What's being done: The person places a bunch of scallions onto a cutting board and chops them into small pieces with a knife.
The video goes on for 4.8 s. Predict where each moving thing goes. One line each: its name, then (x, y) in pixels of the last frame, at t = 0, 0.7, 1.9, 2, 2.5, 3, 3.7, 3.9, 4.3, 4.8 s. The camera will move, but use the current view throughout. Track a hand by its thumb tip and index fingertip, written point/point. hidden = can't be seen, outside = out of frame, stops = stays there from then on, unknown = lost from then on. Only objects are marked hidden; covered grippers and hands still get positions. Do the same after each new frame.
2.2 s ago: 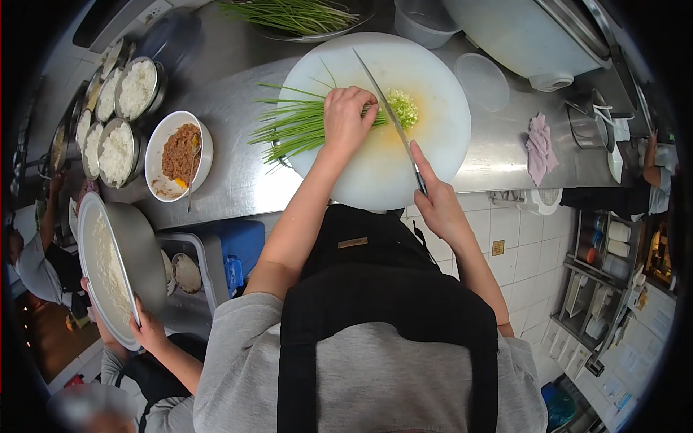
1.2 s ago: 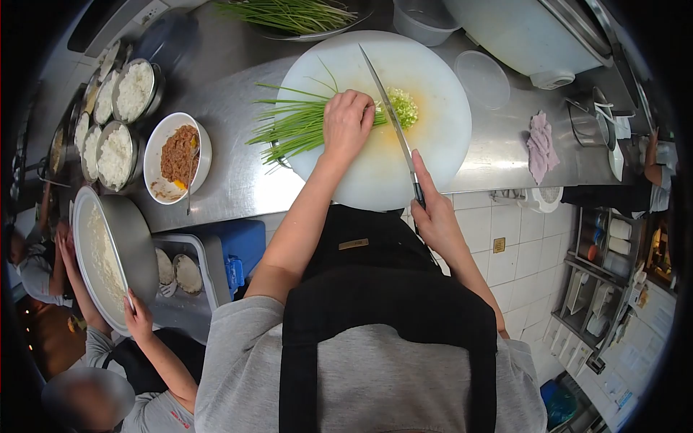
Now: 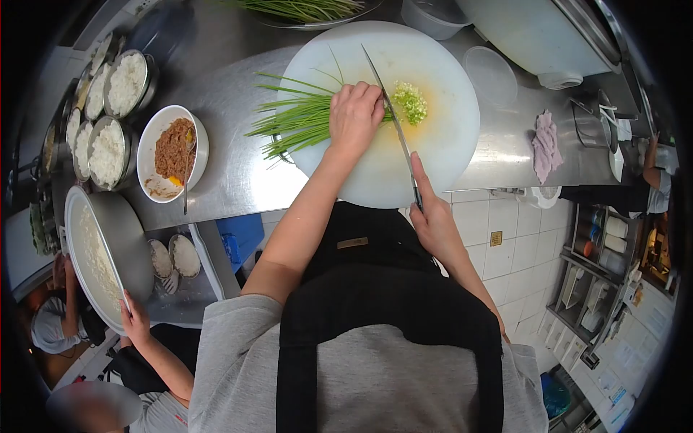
black-handled kitchen knife: (397, 126) (393, 120) (393, 121) (403, 124) (410, 119) (410, 126) (403, 118) (405, 124) (404, 127) (398, 122)
right hand: (415, 200)/(419, 147) (412, 192)/(413, 136) (407, 190)/(411, 135) (415, 186)/(422, 135) (424, 188)/(427, 134) (428, 200)/(431, 145) (421, 184)/(423, 129) (422, 200)/(424, 145) (421, 203)/(423, 147) (415, 195)/(416, 140)

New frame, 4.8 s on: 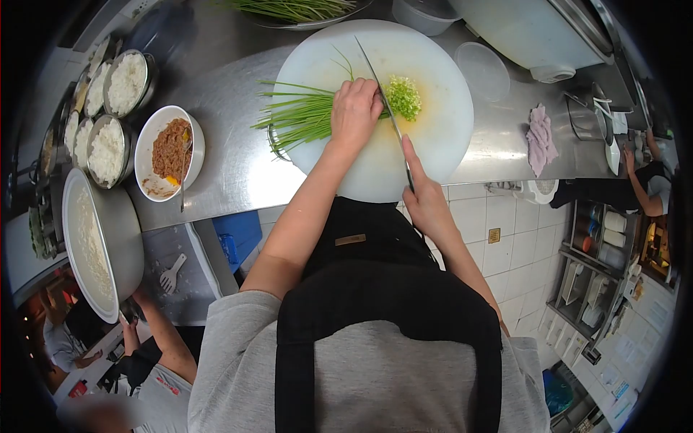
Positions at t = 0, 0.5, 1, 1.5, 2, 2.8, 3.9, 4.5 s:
bunch of green scallions: (319, 115) (320, 115) (312, 116) (312, 117) (312, 116) (313, 116) (313, 117) (305, 120)
right hand: (410, 187)/(410, 132) (409, 177)/(405, 122) (418, 185)/(417, 130) (415, 203)/(413, 148) (411, 197)/(408, 142) (406, 197)/(404, 142) (404, 194)/(403, 138) (412, 179)/(413, 119)

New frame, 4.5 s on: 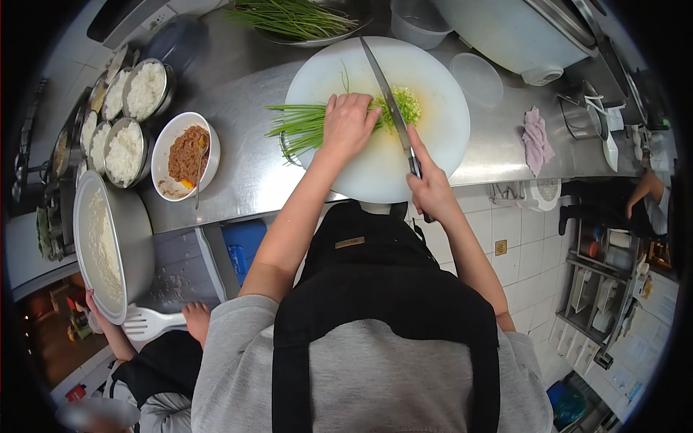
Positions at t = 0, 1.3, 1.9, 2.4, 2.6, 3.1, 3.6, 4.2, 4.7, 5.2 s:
black-handled kitchen knife: (396, 116) (386, 131) (381, 123) (386, 119) (395, 115) (390, 126) (402, 127) (394, 124) (389, 116) (390, 114)
left hand: (376, 106)/(369, 98) (367, 107)/(365, 103) (369, 107)/(367, 101) (368, 106)/(365, 102) (378, 120)/(365, 103) (369, 131)/(365, 101) (375, 115)/(374, 93) (369, 97)/(366, 95) stops
right hand: (414, 177)/(412, 122) (403, 198)/(402, 148) (401, 185)/(395, 135) (397, 176)/(397, 129) (409, 175)/(409, 124) (407, 195)/(404, 143) (421, 190)/(417, 139) (416, 194)/(411, 141) (412, 179)/(405, 128) (413, 179)/(405, 131)

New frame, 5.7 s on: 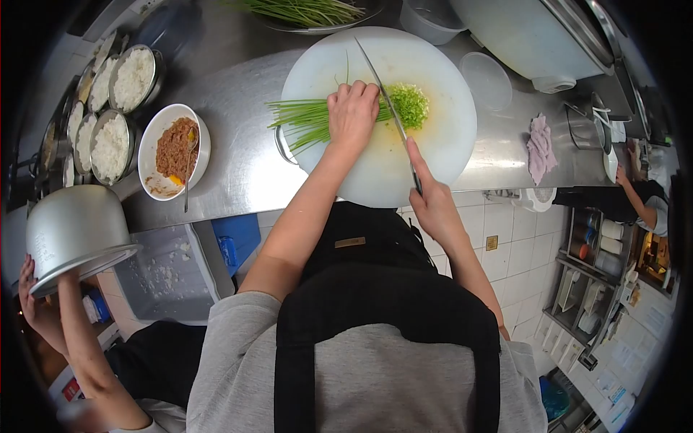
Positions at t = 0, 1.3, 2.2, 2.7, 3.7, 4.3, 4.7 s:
black-handled kitchen knife: (395, 116) (392, 123) (390, 127) (399, 122) (386, 121) (389, 128) (388, 128)

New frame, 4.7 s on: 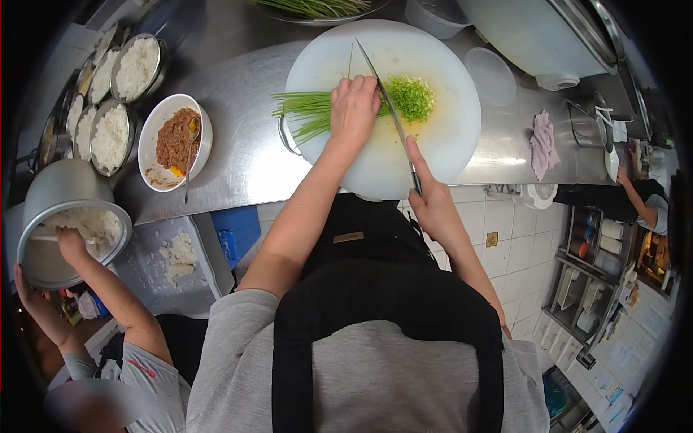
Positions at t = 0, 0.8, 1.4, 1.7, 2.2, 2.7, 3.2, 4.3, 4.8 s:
right hand: (418, 183)/(413, 130) (414, 186)/(413, 131) (420, 180)/(419, 127) (412, 180)/(419, 138) (412, 188)/(415, 145) (406, 172)/(410, 129) (407, 177)/(410, 131) (402, 169)/(402, 124) (401, 167)/(401, 124)

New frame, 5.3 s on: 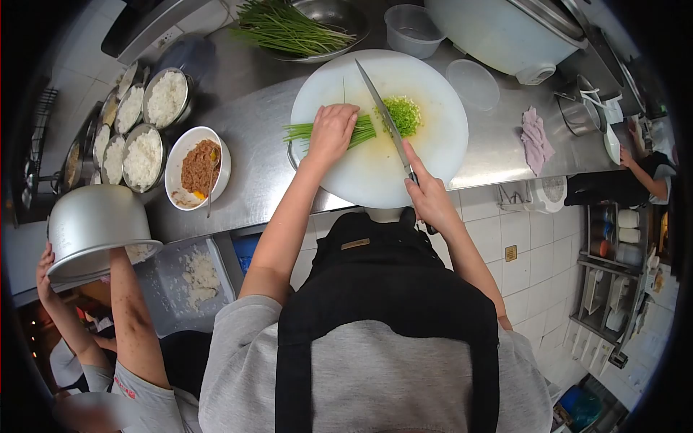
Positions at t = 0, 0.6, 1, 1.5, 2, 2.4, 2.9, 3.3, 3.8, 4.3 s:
black-handled kitchen knife: (392, 130) (383, 132) (380, 136) (377, 129) (376, 128) (376, 127) (375, 136) (376, 139) (373, 137) (393, 132)
left hand: (352, 112)/(353, 106) (363, 116)/(360, 114) stops
right hand: (409, 180)/(407, 139) (402, 186)/(399, 143) (398, 188)/(395, 146) (396, 179)/(390, 138) (397, 180)/(390, 138) (396, 179)/(388, 136) (395, 189)/(389, 146) (396, 192)/(391, 148) (391, 188)/(386, 145) (407, 182)/(407, 139)

